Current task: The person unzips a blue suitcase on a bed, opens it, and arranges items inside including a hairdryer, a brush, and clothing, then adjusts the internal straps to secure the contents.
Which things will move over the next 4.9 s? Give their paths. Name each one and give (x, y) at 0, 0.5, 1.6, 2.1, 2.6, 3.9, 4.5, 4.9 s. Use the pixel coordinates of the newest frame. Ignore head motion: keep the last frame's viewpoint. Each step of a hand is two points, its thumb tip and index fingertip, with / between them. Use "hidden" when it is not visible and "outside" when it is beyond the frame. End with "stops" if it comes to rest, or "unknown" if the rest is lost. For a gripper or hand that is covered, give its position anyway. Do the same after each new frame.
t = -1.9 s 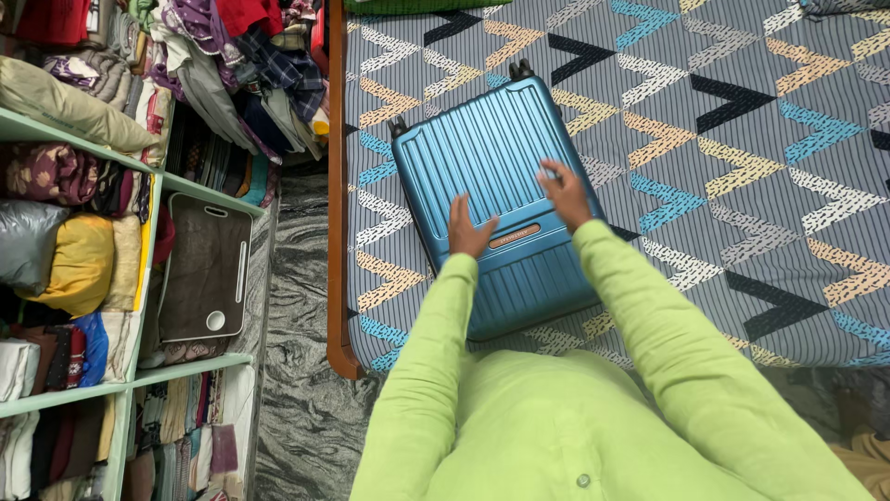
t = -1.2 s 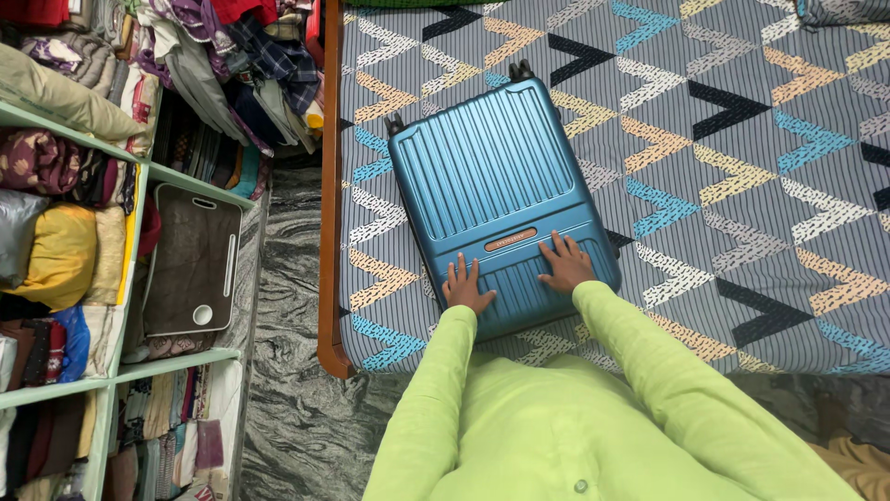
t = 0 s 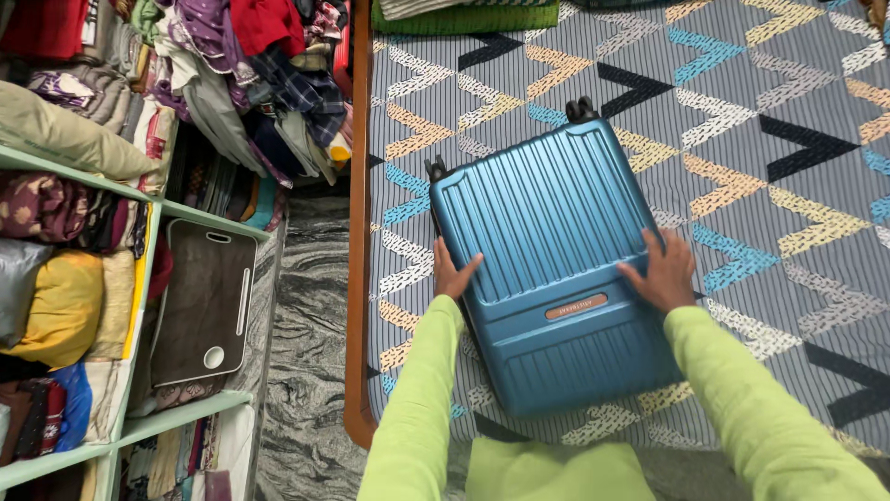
blue hard-shell suitcase: (559, 264) (560, 276) (561, 278) (556, 288) (557, 297) (550, 286) (539, 287) (554, 285)
left hand: (480, 258)/(437, 237) (415, 207)/(431, 201) (433, 200)/(434, 201) (431, 201)/(432, 202) (431, 210)/(435, 211) (455, 351)/(465, 351) (466, 391)/(480, 388) (446, 391)/(460, 388)
right hand: (619, 266)/(646, 230) (616, 242)/(644, 206) (632, 232)/(649, 211) (624, 139)/(594, 156) (586, 147)/(577, 154) (613, 198)/(605, 196) (599, 163)/(592, 155) (594, 147)/(583, 150)

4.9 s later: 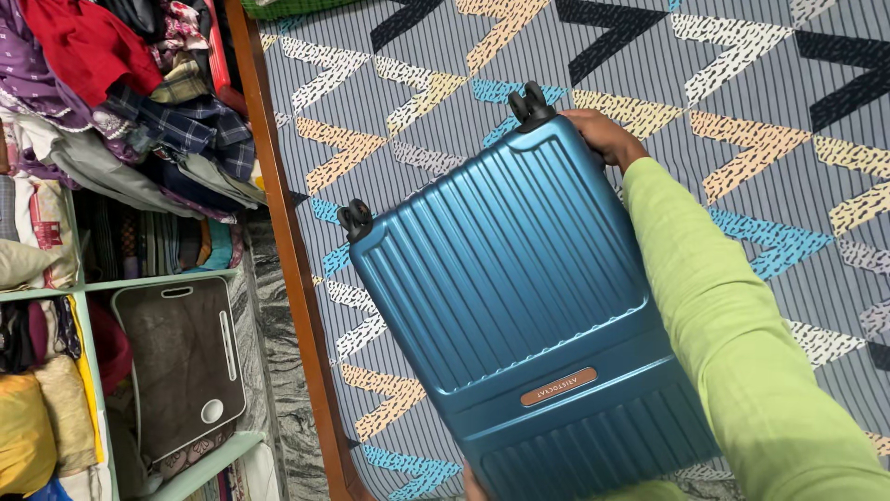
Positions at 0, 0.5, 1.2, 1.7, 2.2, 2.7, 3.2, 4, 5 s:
left hand: (440, 440)/(457, 426) (484, 303)/(437, 288) (481, 290)/(432, 276) (479, 293)/(430, 279) (493, 292)/(440, 276) (493, 290)/(440, 275) (491, 291)/(438, 276) stops
right hand: (560, 118)/(548, 122) (562, 138)/(557, 134) (550, 139)/(545, 135) (541, 137)/(537, 144) (531, 129)/(526, 136) (522, 133)/(521, 140) (553, 132)/(546, 134) (545, 132)/(543, 133) (550, 139)/(540, 140)

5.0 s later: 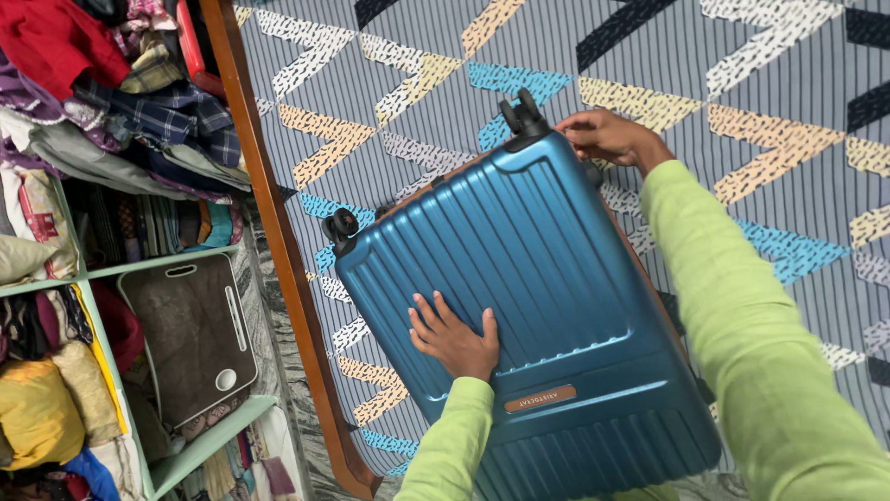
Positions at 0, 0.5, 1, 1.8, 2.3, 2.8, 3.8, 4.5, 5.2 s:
right hand: (565, 136)/(554, 135) (572, 158)/(556, 141) (573, 169)/(565, 167) (585, 173)/(578, 165) (612, 197)/(608, 191) (596, 198)/(590, 193) (556, 115)/(555, 115) (579, 90)/(586, 96) (587, 104)/(589, 114)

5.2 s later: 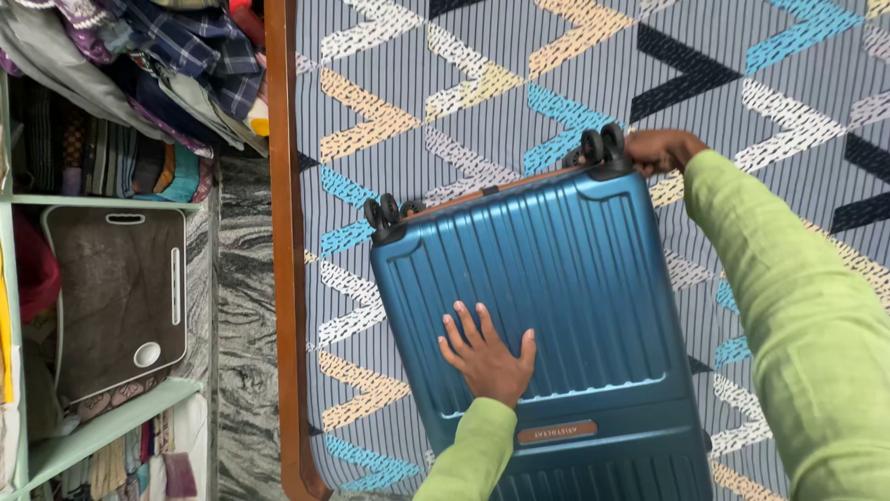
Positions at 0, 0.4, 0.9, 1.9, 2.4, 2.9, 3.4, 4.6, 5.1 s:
blue hard-shell suitcase: (542, 354) (542, 356) (550, 344) (547, 339) (539, 348) (539, 350) (574, 335) (552, 329) (549, 300)
left hand: (529, 334)/(479, 307) (481, 347)/(425, 321) (474, 353)/(405, 325) (480, 354)/(417, 325) (470, 367)/(402, 331) (470, 363)/(402, 330) (426, 363)/(404, 337) (435, 411)/(440, 398) (433, 416)/(437, 418)
right hand: (623, 158)/(624, 167) (572, 158)/(566, 154) (448, 187)/(450, 189) (435, 185)/(436, 193) (388, 212)/(392, 221) (391, 232)/(397, 223) (421, 363)/(422, 354) (434, 499)/(412, 485) outside

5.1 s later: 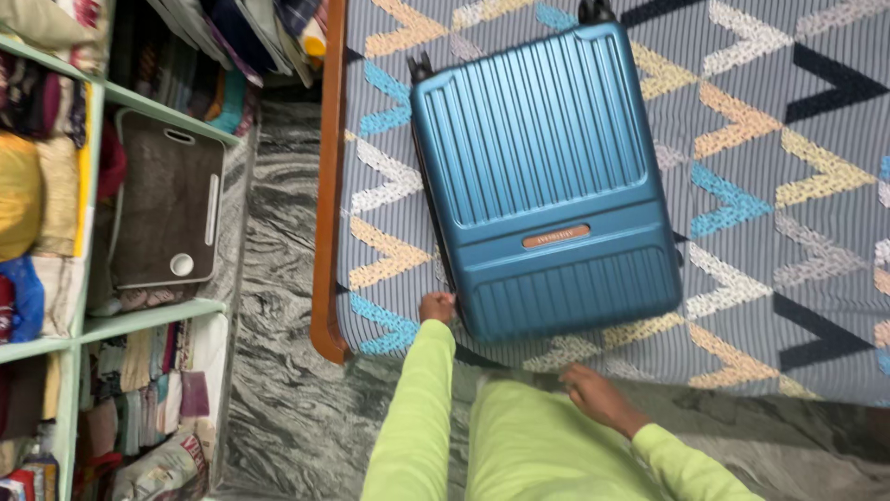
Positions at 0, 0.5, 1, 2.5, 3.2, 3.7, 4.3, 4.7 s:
blue hard-shell suitcase: (545, 186) (540, 186) (543, 181) (544, 186) (546, 188) (538, 199) (551, 201) (554, 205)
left hand: (449, 295)/(452, 298) (445, 289)/(443, 287) (454, 288)/(455, 295) (462, 323)/(460, 329) (456, 330)/(450, 331) (447, 312)/(447, 307) (460, 318)/(460, 316) (462, 316)/(460, 317)
right hand: (574, 390)/(564, 379) (590, 401)/(580, 389) (586, 398)/(579, 382) (525, 370)/(527, 366) (461, 319)/(447, 319) (451, 329)/(448, 333) (464, 332)/(462, 333) (463, 332)/(462, 338)

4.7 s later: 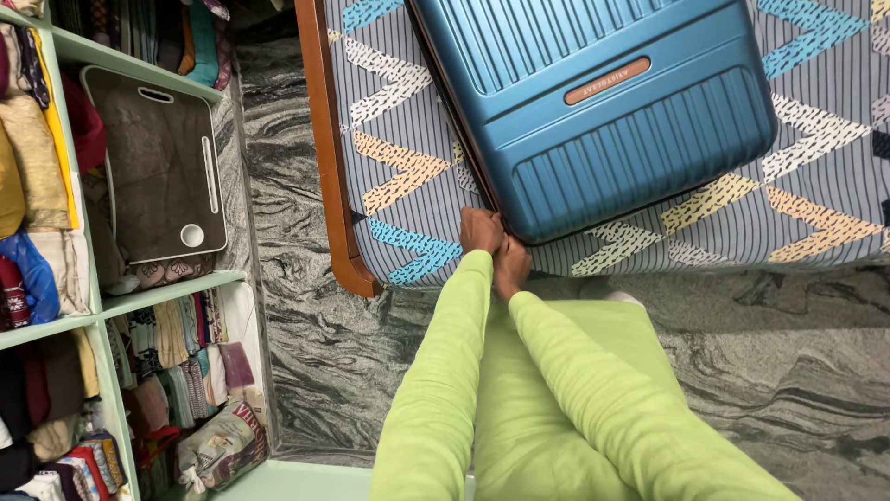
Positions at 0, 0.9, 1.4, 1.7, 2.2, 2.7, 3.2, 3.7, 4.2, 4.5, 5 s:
blue hard-shell suitcase: (587, 56) (590, 56) (585, 68) (589, 67) (596, 65) (594, 68) (569, 57) (546, 62) (551, 64) (562, 70) (534, 80)
left hand: (497, 213)/(494, 216) (504, 225)/(503, 229) (510, 233)/(508, 235) (514, 236)/(513, 238) (521, 236)/(518, 235) (528, 225)/(522, 242) (527, 211)/(517, 230) (540, 203)/(520, 206) (531, 204)/(502, 199) (533, 194)/(511, 190) (470, 181)/(455, 173)
right hand: (501, 233)/(499, 243) (511, 244)/(511, 251) (522, 254)/(522, 259) (520, 243)/(516, 251) (536, 253)/(537, 260) (646, 236)/(644, 241) (742, 157)/(746, 159) (727, 156)/(724, 162) (715, 90)/(712, 89) (708, 109)/(703, 92) (650, 176)/(658, 159)

